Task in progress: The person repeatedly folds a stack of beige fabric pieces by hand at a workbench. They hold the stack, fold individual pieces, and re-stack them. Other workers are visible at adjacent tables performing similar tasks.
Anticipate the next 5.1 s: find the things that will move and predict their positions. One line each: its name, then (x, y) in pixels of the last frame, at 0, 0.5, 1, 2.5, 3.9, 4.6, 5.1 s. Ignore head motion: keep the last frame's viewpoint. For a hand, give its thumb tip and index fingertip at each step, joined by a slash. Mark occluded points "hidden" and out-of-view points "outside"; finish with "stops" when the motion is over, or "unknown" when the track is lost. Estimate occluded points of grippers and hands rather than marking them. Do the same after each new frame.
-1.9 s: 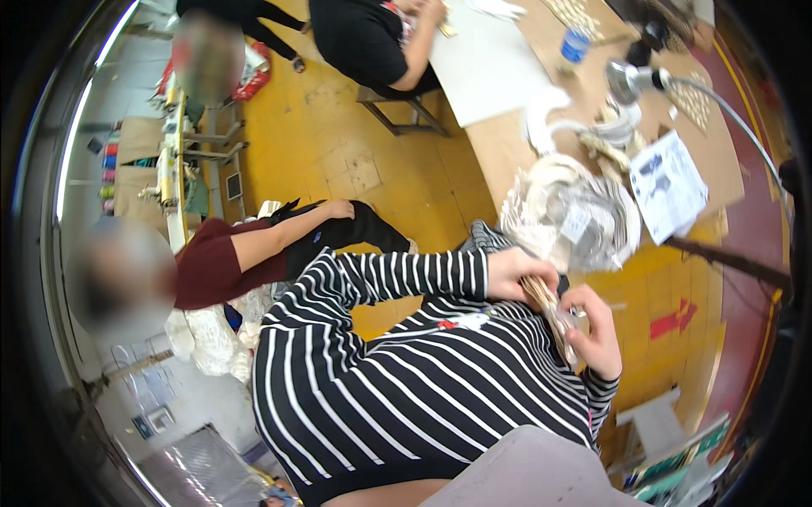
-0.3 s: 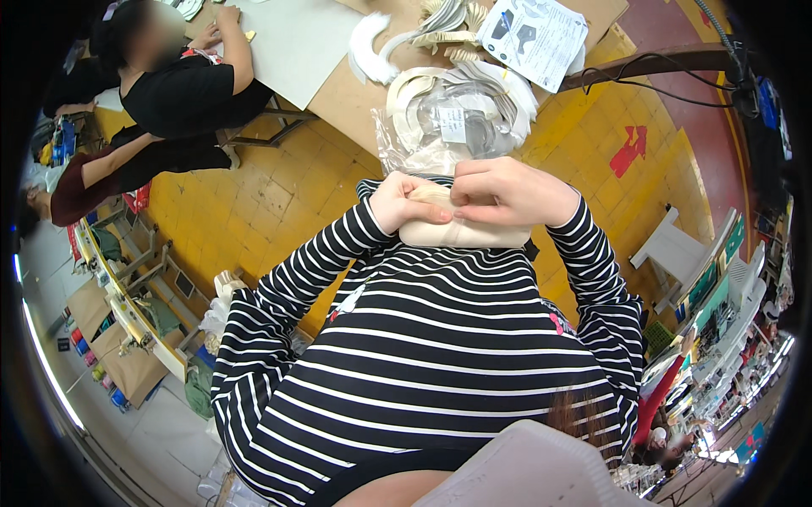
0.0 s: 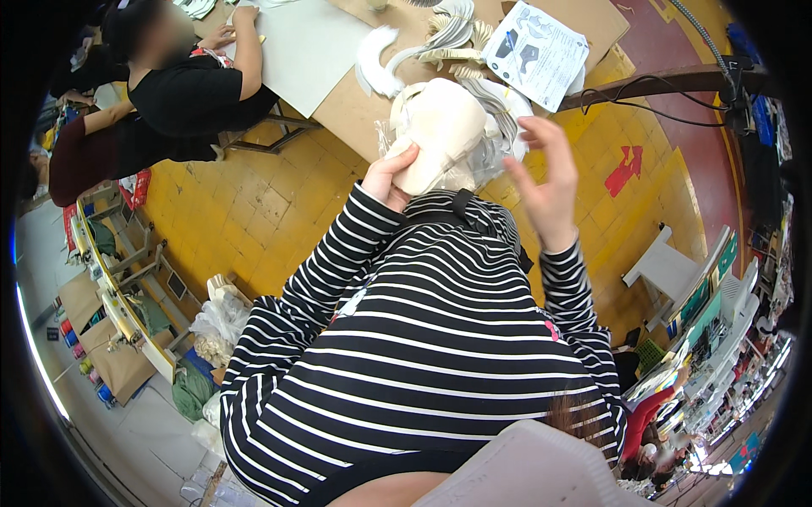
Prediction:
bundle of beige fabric pieces: (438, 134) (457, 136) (444, 133) (452, 179) (451, 172) (448, 171) (440, 163)
left hand: (413, 147)/(424, 141) (432, 150)/(442, 139) (426, 149)/(429, 131) (437, 200)/(481, 171) (452, 185)/(458, 152) (439, 174)/(459, 146) (429, 165)/(452, 145)
right hand: (496, 162)/(515, 120) (479, 164)/(498, 132) (469, 175)/(482, 143) (478, 177)/(513, 127) (479, 173)/(503, 137) (491, 172)/(495, 159) (494, 171)/(485, 161)

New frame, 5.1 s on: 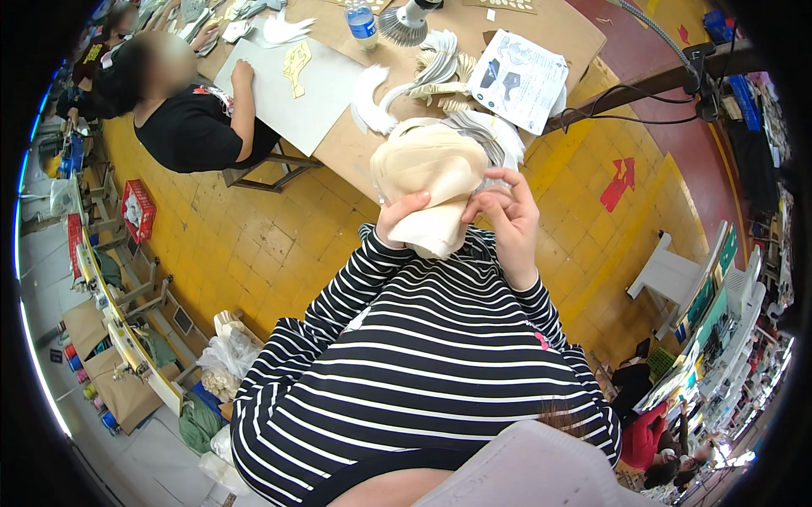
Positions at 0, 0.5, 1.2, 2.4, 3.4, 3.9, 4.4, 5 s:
left hand: (422, 194)/(444, 175) (426, 199)/(443, 177) (383, 175)/(440, 163) (417, 191)/(450, 185) (415, 196)/(441, 184) (413, 193)/(447, 177) (398, 187)/(444, 178) (382, 184)/(443, 177)
right hand: (481, 194)/(473, 186) (478, 198)/(477, 184) (464, 208)/(482, 173) (473, 205)/(472, 184) (468, 217)/(467, 209) (472, 206)/(482, 176) (469, 208)/(475, 189) (480, 219)/(479, 210)

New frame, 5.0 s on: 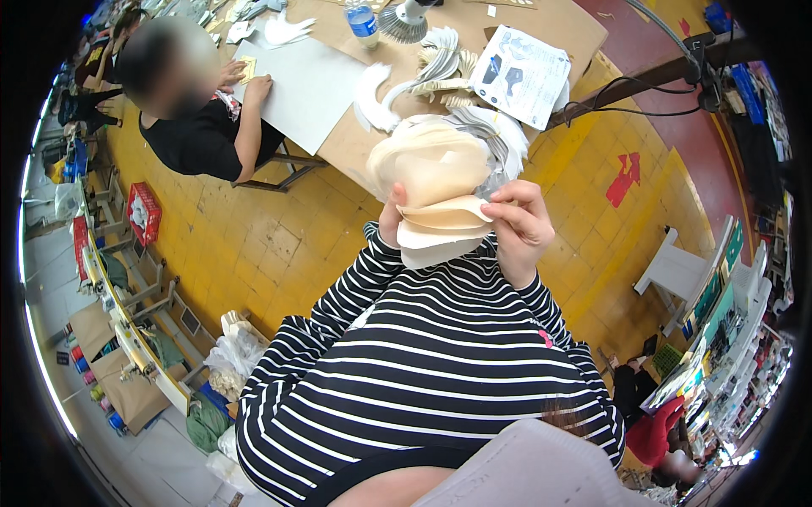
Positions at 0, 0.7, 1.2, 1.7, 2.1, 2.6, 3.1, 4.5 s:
left hand: (385, 181)/(446, 172) (392, 172)/(448, 165) (377, 168)/(448, 155) (393, 168)/(441, 162) (422, 186)/(451, 171) (385, 174)/(437, 161) (401, 182)/(452, 166) (380, 178)/(445, 160)
right hand: (483, 213)/(482, 205) (495, 206)/(499, 174) (476, 202)/(491, 185) (489, 205)/(483, 204) (472, 201)/(479, 174) (469, 207)/(469, 200) (475, 199)/(482, 166) (481, 212)/(473, 201)

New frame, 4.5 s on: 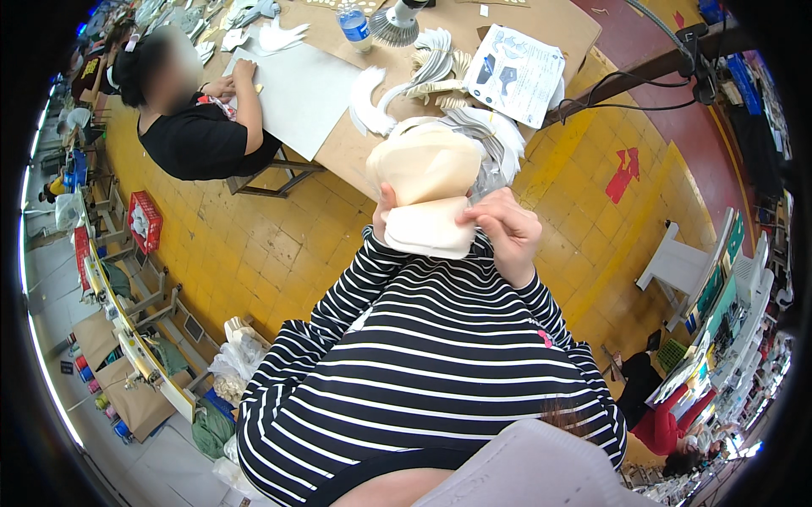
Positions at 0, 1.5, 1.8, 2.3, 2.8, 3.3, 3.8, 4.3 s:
left hand: (375, 182)/(441, 162) (409, 200)/(434, 174) (410, 199)/(435, 174) (380, 190)/(436, 172) (404, 200)/(453, 179) (410, 205)/(437, 177) (412, 204)/(434, 174) (418, 212)/(439, 183)
right hand: (477, 213)/(469, 203) (471, 204)/(470, 190) (473, 202)/(474, 186) (474, 213)/(470, 209) (468, 199)/(471, 188) (471, 204)/(470, 191) (481, 200)/(483, 177) (473, 210)/(473, 195)

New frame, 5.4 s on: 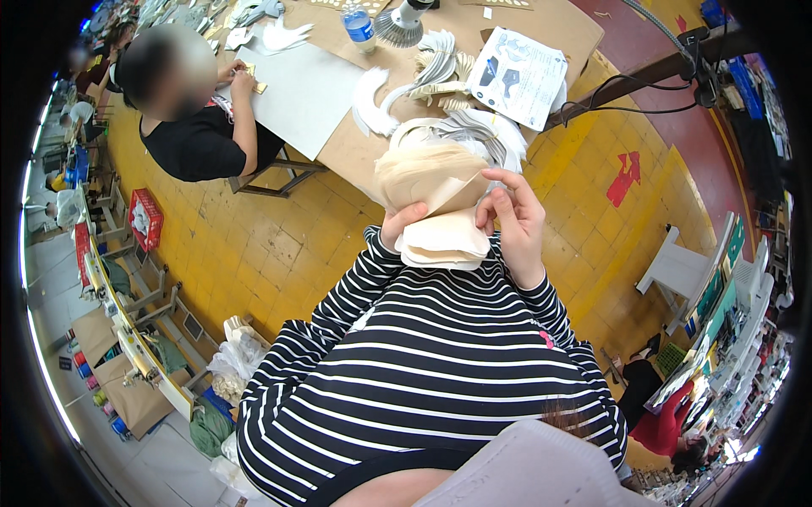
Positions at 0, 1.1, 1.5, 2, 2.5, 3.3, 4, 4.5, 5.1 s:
left hand: (421, 206)/(437, 176) (416, 211)/(433, 181) (417, 207)/(432, 180) (368, 195)/(430, 167) (406, 206)/(438, 179) (436, 212)/(442, 182) (439, 214)/(446, 185) (436, 210)/(444, 181) (384, 189)/(436, 174)
right hand: (495, 191)/(482, 173) (483, 205)/(478, 181) (470, 207)/(465, 193) (464, 225)/(467, 218) (472, 200)/(480, 186) (486, 203)/(489, 192) (476, 202)/(482, 189) (482, 207)/(482, 197) (482, 214)/(484, 211)

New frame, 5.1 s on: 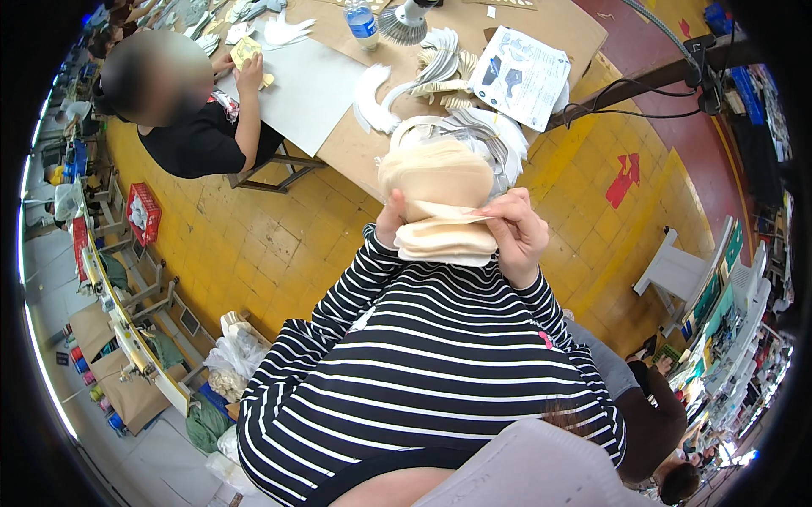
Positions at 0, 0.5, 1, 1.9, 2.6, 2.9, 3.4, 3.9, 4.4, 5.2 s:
bundle of beige fabric pieces: (440, 203) (437, 206) (436, 203) (439, 207) (425, 197) (439, 204) (432, 200) stops
left hand: (386, 187)/(438, 173) (414, 198)/(442, 176) (416, 200)/(439, 177) (402, 199)/(429, 181) (403, 190)/(436, 167) (419, 200)/(435, 174) (382, 186)/(432, 169) (414, 198)/(434, 169) (373, 184)/(434, 171) (405, 194)/(435, 180)
right hand: (483, 214)/(486, 212) (474, 208)/(484, 184) (479, 205)/(483, 189) (485, 203)/(483, 192) (482, 212)/(473, 197) (476, 199)/(487, 174) (480, 211)/(481, 203) (474, 202)/(475, 180) (470, 212)/(462, 200) (471, 212)/(471, 203)

